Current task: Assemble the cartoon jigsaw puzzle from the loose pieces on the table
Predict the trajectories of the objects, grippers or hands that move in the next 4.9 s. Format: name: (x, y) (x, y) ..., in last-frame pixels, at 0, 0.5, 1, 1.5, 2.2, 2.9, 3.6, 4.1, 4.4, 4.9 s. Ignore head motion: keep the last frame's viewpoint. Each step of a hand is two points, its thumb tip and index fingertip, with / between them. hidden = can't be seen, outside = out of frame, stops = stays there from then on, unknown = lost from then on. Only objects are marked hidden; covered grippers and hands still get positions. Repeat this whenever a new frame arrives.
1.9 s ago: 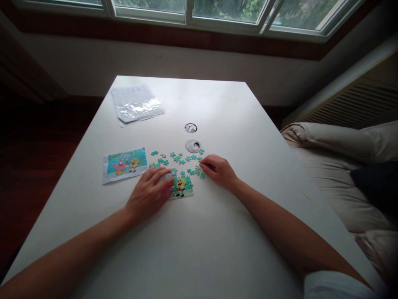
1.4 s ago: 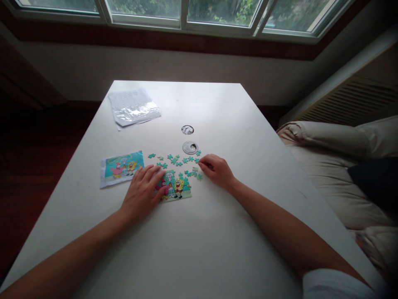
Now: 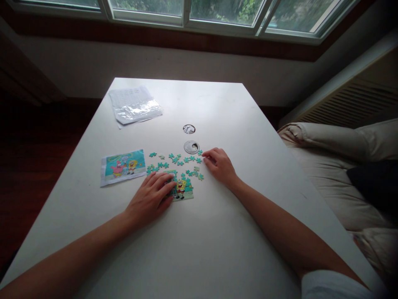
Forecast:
left hand: (170, 195)/(177, 185) (170, 195)/(177, 185) (170, 195)/(177, 185) (182, 241)/(193, 230) (182, 246)/(195, 225) (182, 241)/(194, 225) (182, 238)/(195, 225) unknown

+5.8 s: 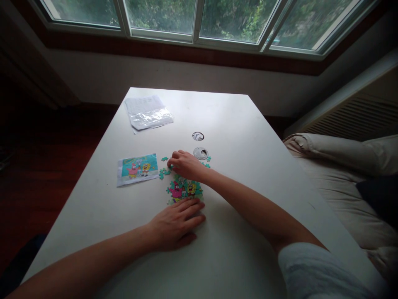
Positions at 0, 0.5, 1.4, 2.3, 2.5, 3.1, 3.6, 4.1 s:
turquoise puzzle piece: (171, 168) (172, 170) (174, 169) (174, 168) (172, 169) (167, 188) (166, 189) (163, 195)
right hand: (173, 168)/(169, 168) (176, 172)/(174, 170) (174, 171)/(174, 166) (177, 170)/(174, 168) (176, 170)/(172, 171) (172, 188)/(169, 192) (170, 190)/(168, 193) (165, 192)/(164, 194)

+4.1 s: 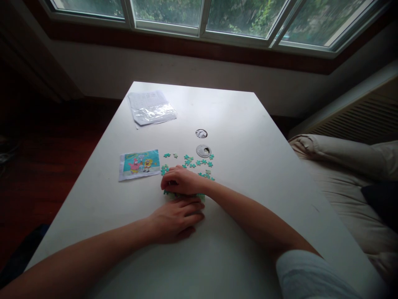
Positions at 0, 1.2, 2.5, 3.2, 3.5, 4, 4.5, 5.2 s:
turquoise puzzle piece: hidden hidden (209, 172) (207, 170) (207, 169) (208, 168) (210, 159) (206, 165)
left hand: (194, 230)/(204, 220) (194, 231)/(203, 220) (193, 224)/(201, 216) (193, 222)/(204, 214) (192, 219)/(203, 211) stops
right hand: (167, 188)/(165, 191) (169, 185)/(167, 188) (220, 140)/(216, 138) (207, 172)/(204, 169) (207, 172)/(205, 169) (209, 169)/(208, 169) (209, 163)/(208, 158) (207, 169)/(205, 166)

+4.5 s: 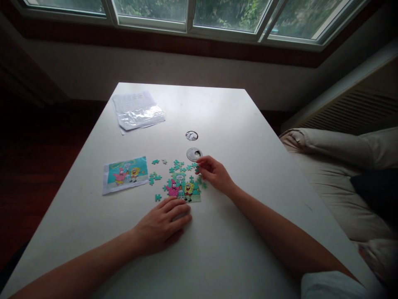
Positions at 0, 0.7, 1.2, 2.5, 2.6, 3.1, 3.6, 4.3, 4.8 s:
cartoon reference picture: (125, 175) (125, 175) (125, 175) (125, 185) (126, 185) (132, 184) (135, 182) stops
turquoise puzzle piece: (198, 165) (194, 172) (198, 170) (207, 165) stops
left hand: (181, 229)/(192, 220) (181, 229)/(192, 221) (181, 230)/(192, 221) (161, 191)/(162, 179) (161, 191)/(162, 179) (163, 193)/(165, 181) (164, 195)/(168, 183) (172, 207)/(178, 198) (176, 220)/(186, 214)
right hand: (197, 169)/(197, 164) (196, 175)/(194, 172) (198, 174)/(199, 169) (210, 161)/(208, 162) stops

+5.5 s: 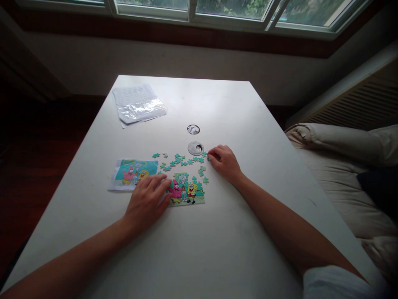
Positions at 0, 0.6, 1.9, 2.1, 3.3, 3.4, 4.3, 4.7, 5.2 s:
turquoise puzzle piece: hidden hidden hidden hidden (157, 184) (155, 179) (157, 175) stops
left hand: (169, 193)/(172, 182) (169, 193)/(171, 180) (175, 208)/(187, 199) (176, 210)/(185, 203) (176, 210)/(168, 216) (174, 204)/(167, 211) (177, 211)/(186, 198) (176, 206)/(184, 198) (177, 208)/(187, 197)

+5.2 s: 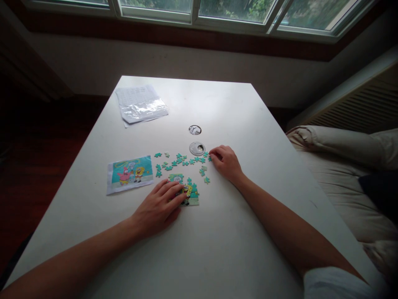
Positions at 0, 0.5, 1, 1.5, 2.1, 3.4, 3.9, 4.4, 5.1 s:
turquoise puzzle piece: (184, 158) (184, 158) (184, 158) (183, 157) (185, 157) (186, 172) (183, 177) stops
right hand: (212, 155)/(210, 156) (212, 155)/(210, 157) (206, 157)/(204, 158) (185, 158)/(182, 158) (188, 158)/(186, 158) (189, 172)/(188, 173) (183, 178)/(185, 181) (189, 172)/(185, 175) (187, 176)/(187, 177)

